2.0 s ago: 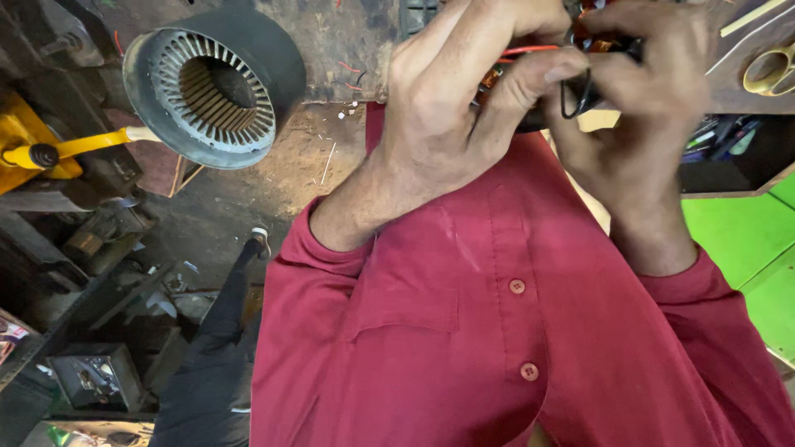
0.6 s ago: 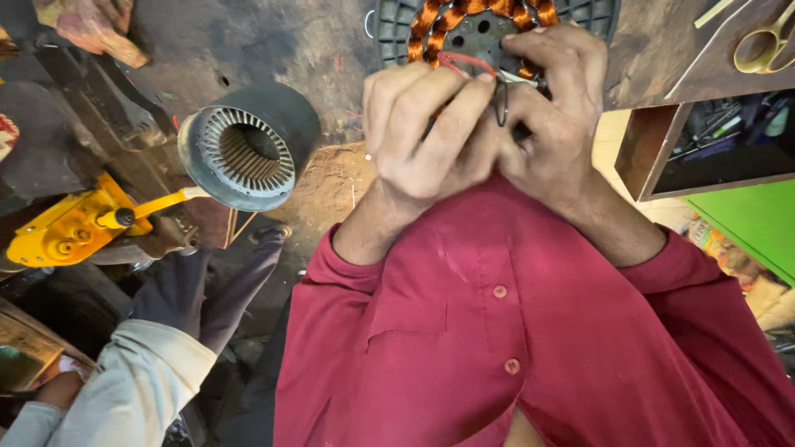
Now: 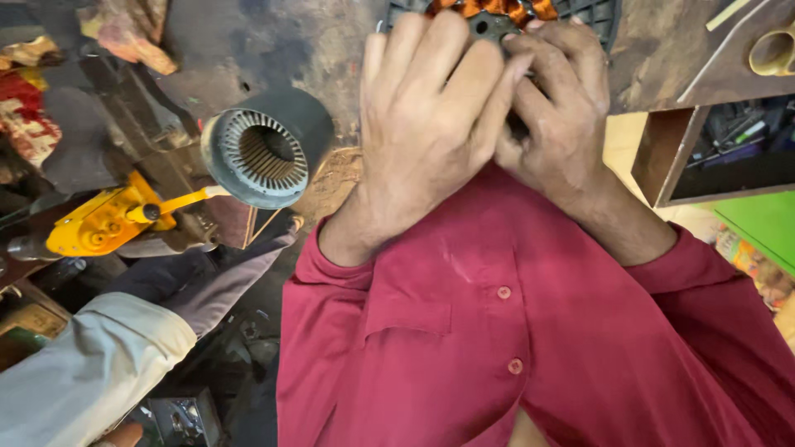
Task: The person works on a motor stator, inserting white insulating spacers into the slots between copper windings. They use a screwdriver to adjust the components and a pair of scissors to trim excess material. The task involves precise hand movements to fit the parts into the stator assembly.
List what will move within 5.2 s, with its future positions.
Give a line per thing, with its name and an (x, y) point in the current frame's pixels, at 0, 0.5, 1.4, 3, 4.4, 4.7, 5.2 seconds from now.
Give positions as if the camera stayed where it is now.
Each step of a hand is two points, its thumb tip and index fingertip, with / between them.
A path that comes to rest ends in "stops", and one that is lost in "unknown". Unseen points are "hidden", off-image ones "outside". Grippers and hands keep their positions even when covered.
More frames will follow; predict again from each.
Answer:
copper-wound stator with shaft and lead wires: (491, 37) (482, 33) (506, 23) (548, 79) (542, 41) (483, 15) (425, 56)
short white string: (718, 48) (718, 48) (718, 48) (718, 48) (718, 48) (718, 48) (741, 26)
left hand: (515, 67)/(486, 72) (498, 46)/(474, 47) (541, 38)/(502, 31) (573, 82)/(572, 47) (555, 81)/(582, 31) (502, 46)/(508, 46) (477, 195)/(468, 200)
right hand: (492, 93)/(504, 68) (487, 96)/(501, 69) (498, 66)/(522, 61) (565, 103)/(575, 86) (536, 82)/(577, 28) (493, 98)/(544, 18) (751, 71)/(749, 48)

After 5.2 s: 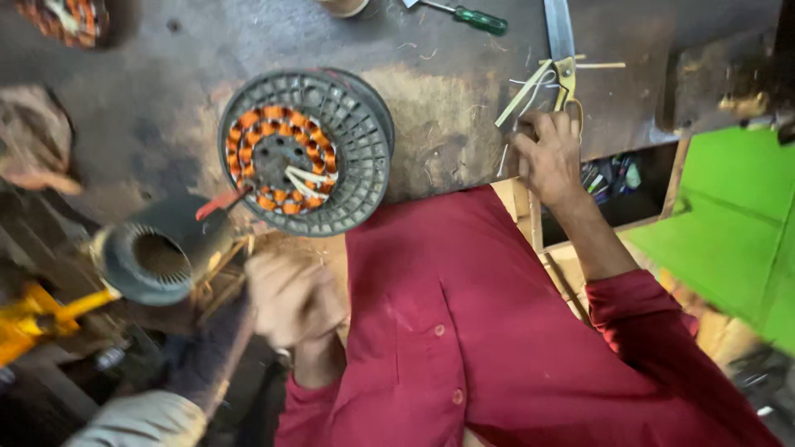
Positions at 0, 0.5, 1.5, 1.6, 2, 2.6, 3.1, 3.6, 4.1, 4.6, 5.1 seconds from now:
copper-wound stator with shaft and lead wires: (281, 159) (281, 159) (347, 150) (349, 145) (357, 145) (358, 140) (370, 137) (360, 145) (350, 145) (322, 157) (346, 141)
short white string: (517, 122) (409, 181) (418, 144) (392, 153) hidden hidden hidden hidden hidden (370, 142) (377, 131)
left hand: (315, 256)/(306, 261) (398, 196)/(397, 188) (396, 191)/(292, 158) (395, 192)/(300, 153) (396, 195)/(325, 148) (394, 192)/(354, 163) (402, 186)/(376, 163) (384, 192)/(371, 167) (349, 173)/(344, 162) (330, 197)/(312, 184) (344, 182)/(330, 170)
right hand: (521, 149)/(512, 135) (428, 173)/(419, 168) (418, 138)/(414, 138) (413, 139)/(402, 139) (391, 151)/(380, 141) (410, 137)/(403, 105) (426, 139)/(429, 97) (419, 139)/(429, 100) (421, 147)/(424, 112) (398, 146)/(403, 125) (410, 129)/(411, 109)

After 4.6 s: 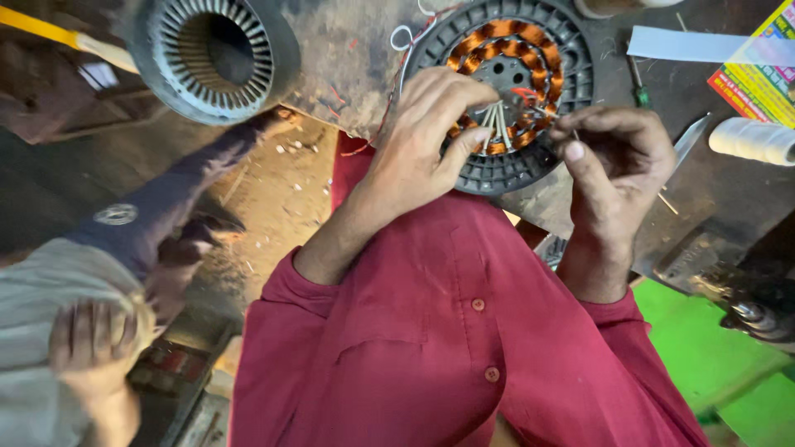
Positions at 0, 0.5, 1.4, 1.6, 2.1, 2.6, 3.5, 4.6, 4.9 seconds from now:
short white string: (547, 114) (557, 110) (548, 120) (544, 121) (542, 124) (499, 121) (471, 115) (485, 106) (501, 112)
left hand: (480, 131)/(483, 106) (484, 126)/(489, 103) (481, 132)/(493, 107) (477, 129)/(486, 107) (472, 128)/(480, 109) (449, 137)/(464, 89) (365, 100)/(377, 68) (321, 68)/(348, 41) (417, 101)/(416, 59)
right hand: (575, 143)/(597, 130) (583, 136)/(607, 122) (576, 135)/(590, 123) (575, 133)/(589, 121) (583, 139)/(586, 129) (562, 130)/(567, 116) (565, 133)/(581, 124) (590, 126)/(602, 132) (596, 128)/(612, 130)

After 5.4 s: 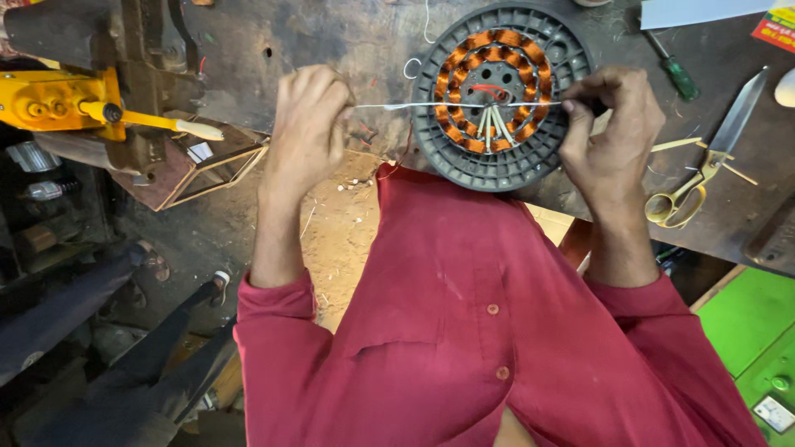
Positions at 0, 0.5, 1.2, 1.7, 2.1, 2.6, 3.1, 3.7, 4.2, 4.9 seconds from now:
short white string: (457, 104) (488, 107) (537, 96) (506, 126) (498, 143) (510, 122) (504, 130) (516, 144) (500, 121) (462, 100)
left hand: (353, 107)/(353, 103) (427, 118)/(414, 117) (501, 172)/(529, 156) (501, 134)/(506, 130) (497, 156)/(491, 155) (497, 128)/(500, 119) (511, 129)/(501, 131) (490, 166)/(480, 160) (439, 150)/(442, 149) (478, 159)/(468, 146)
right hand: (580, 99)/(591, 88) (568, 106)/(579, 90) (569, 93)/(604, 71) (498, 213)/(498, 204) (522, 143)/(515, 132) (532, 118)/(533, 107) (514, 146)/(530, 139) (561, 171)/(557, 172) (572, 128)/(568, 140) (486, 154)/(487, 140)

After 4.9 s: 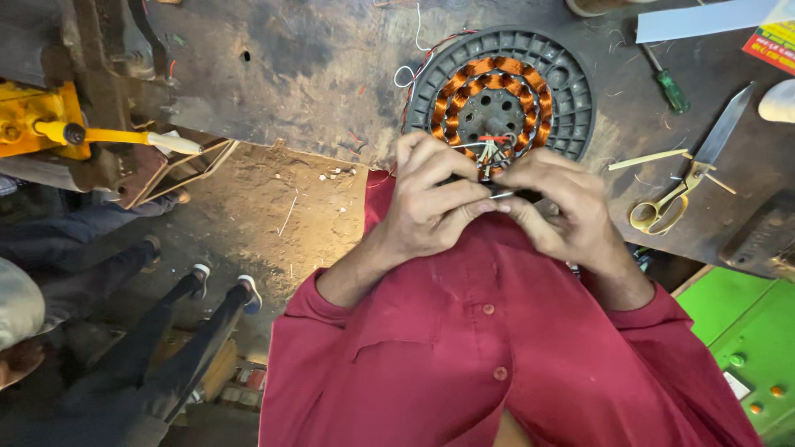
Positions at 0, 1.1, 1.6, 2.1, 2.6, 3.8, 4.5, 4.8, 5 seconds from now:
copper-wound stator with shaft and lead wires: (492, 114) (499, 137) (501, 131) (501, 124) stops
short white string: (478, 145) (530, 151) (537, 154) (514, 180) (500, 188) (511, 187) (508, 197) (505, 186) (506, 184)
left hand: (496, 208)/(485, 195) (491, 188)/(490, 191) (499, 195)/(499, 187) (507, 210)/(508, 191) (478, 209)/(486, 187) (502, 210)/(499, 186) (509, 209)/(472, 206) (512, 214)/(490, 197) (499, 203)/(495, 195)
right hand: (502, 200)/(505, 189) (533, 180)/(549, 177) (550, 185)/(561, 185) (524, 203)/(540, 197) (524, 203)/(530, 199) (501, 208)/(508, 194) (500, 211)/(510, 203) (506, 209)/(519, 198) (511, 203)/(525, 197)

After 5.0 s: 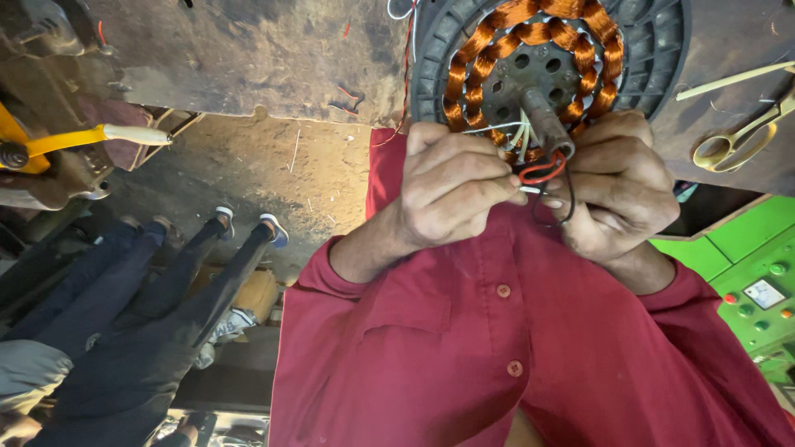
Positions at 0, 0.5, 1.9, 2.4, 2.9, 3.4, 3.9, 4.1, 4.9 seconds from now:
copper-wound stator with shaft and lead wires: (533, 77) (536, 86) (537, 77) (525, 110) (528, 108) (481, 108) (452, 138) (433, 145) (425, 199)
short white string: (529, 189) (565, 138) (464, 210) (478, 193) (464, 168) (469, 230) (474, 307) (474, 307) (539, 242)
left hand: (521, 194)/(515, 186) (524, 183)/(483, 95) (490, 203)/(486, 195) (472, 184)/(456, 144) (477, 188)/(464, 137) (523, 174)/(481, 44) (347, 83)/(514, 72) (313, 105)/(474, 68) (290, 208)/(444, 126)
right hand: (538, 191)/(558, 182) (581, 153)/(593, 145) (499, 198)/(514, 176) (546, 184)/(572, 166) (529, 162)/(531, 141) (526, 218)/(574, 166) (566, 244)/(607, 244) (482, 308)/(525, 335) (621, 263)/(635, 251)

